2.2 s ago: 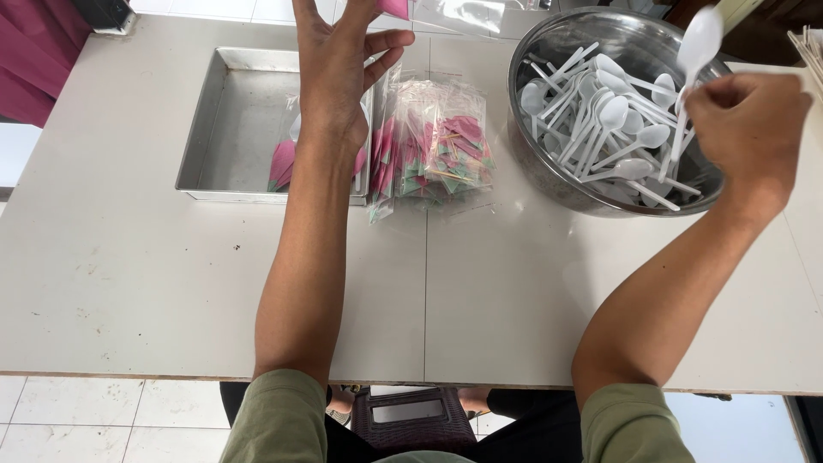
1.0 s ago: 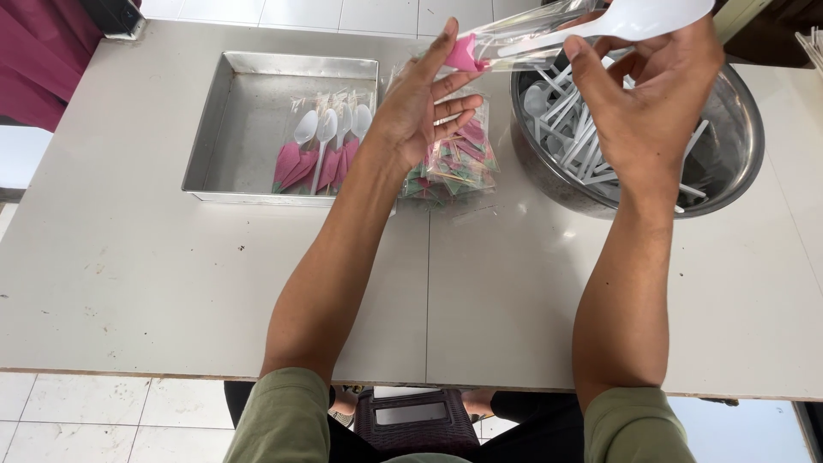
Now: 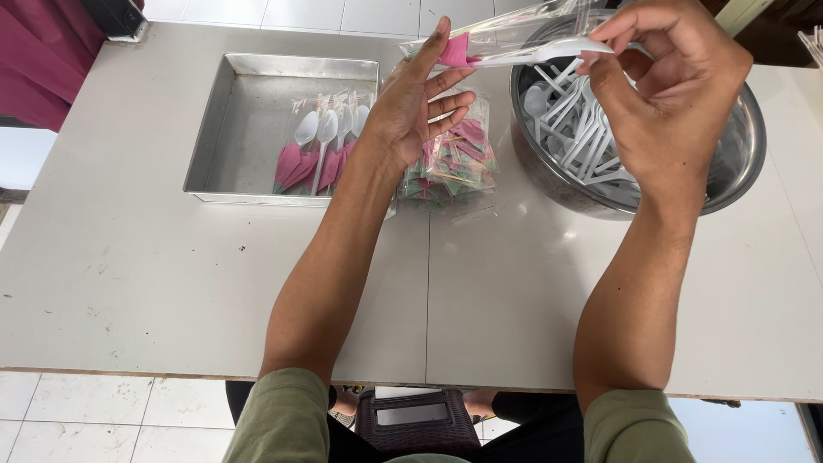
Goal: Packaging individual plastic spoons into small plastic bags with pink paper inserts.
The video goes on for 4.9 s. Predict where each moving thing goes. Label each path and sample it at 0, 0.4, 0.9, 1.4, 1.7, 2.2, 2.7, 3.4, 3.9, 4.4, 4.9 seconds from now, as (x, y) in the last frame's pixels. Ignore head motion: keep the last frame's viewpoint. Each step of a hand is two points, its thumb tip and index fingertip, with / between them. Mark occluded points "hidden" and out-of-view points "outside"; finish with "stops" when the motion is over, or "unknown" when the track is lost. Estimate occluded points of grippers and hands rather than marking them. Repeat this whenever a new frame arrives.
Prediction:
white plastic spoon: (534, 54) (555, 28) (519, 35) (519, 36) (540, 55) (391, 44) (280, 115) (290, 130) (299, 143) stops
clear bag with pink paper insert: (502, 42) (504, 39) (500, 38) (514, 30) (535, 50) (390, 50) (276, 122) (285, 136) (293, 148) stops
clear bag with pink paper insert: hidden hidden hidden hidden hidden hidden hidden hidden (462, 130) (466, 73) (524, 83)
left hand: (444, 26)/(448, 46) (441, 22)/(453, 36) (441, 22)/(456, 35) (478, 42)/(472, 48) (478, 70)/(482, 41) (368, 70)/(359, 65) (243, 139)/(255, 119) (348, 91)/(341, 60) (451, 132)/(435, 120) (451, 85)/(448, 72) (496, 131)/(492, 105)
right hand: (591, 44)/(600, 39) (620, 15)/(628, 24) (536, 51)/(542, 36) (589, 13)/(598, 19) (611, 16)/(615, 16) (625, 23)/(614, 37) (632, 94)/(613, 66) (596, 106)/(592, 84) (583, 113)/(575, 86) (588, 106)/(567, 77) (584, 44)/(575, 54)

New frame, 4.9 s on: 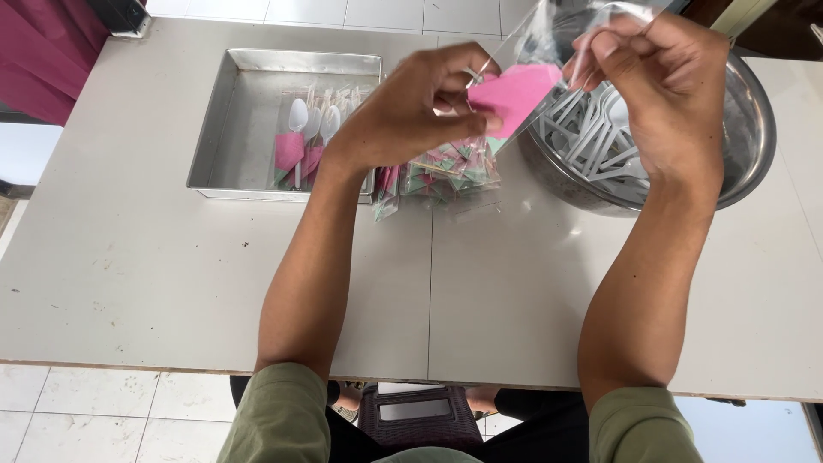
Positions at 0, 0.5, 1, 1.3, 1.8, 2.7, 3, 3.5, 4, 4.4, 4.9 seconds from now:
clear bag with pink paper insert: (530, 75) (487, 94) (508, 64) (509, 74) (500, 89) (510, 65) (546, 39) (529, 38) (536, 39) (526, 41) (451, 23)
left hand: (500, 123)/(497, 97) (497, 57)/(510, 73) (518, 60)/(505, 64) (534, 78)/(509, 78) (500, 74)/(503, 77) (479, 59)/(455, 61) (444, 15)/(430, 1) (464, 17)/outside (463, 17)/outside (470, 27)/outside (401, 0)/outside
right hand: (592, 34)/(582, 45) (515, 91)/(510, 72) (548, 50)/(558, 27) (515, 66)/(522, 60) (520, 76)/(531, 65) (560, 62)/(534, 67) (555, 60)/(538, 24) (522, 92)/(503, 44) (521, 101)/(508, 32) (527, 100)/(511, 52) (621, 57)/(596, 40)

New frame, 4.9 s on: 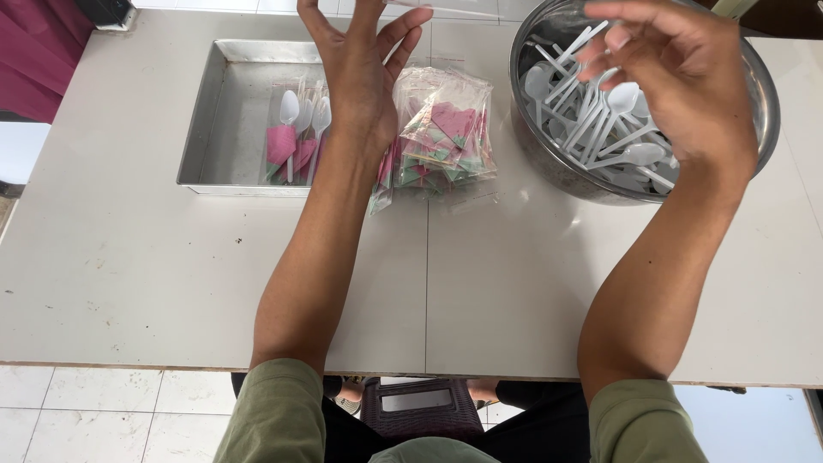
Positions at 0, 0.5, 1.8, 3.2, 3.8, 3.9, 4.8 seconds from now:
clear bag with pink paper insert: (437, 6) (434, 4) (425, 5) (478, 48) (499, 39) (500, 41) (492, 31)
white plastic spoon: hidden hidden (629, 12) (575, 57) (592, 47) (593, 44) (570, 11)
left hand: outside outside outside/(382, 19) (456, 27)/(437, 51) (453, 31)/(437, 57) (455, 32)/(443, 58) (447, 20)/(441, 49)
right hand: (615, 39)/(589, 22) (576, 122)/(582, 109) (630, 24)/outside (567, 69)/(541, 47) (581, 52)/(588, 24) (590, 25)/(600, 39) outside/(634, 21)

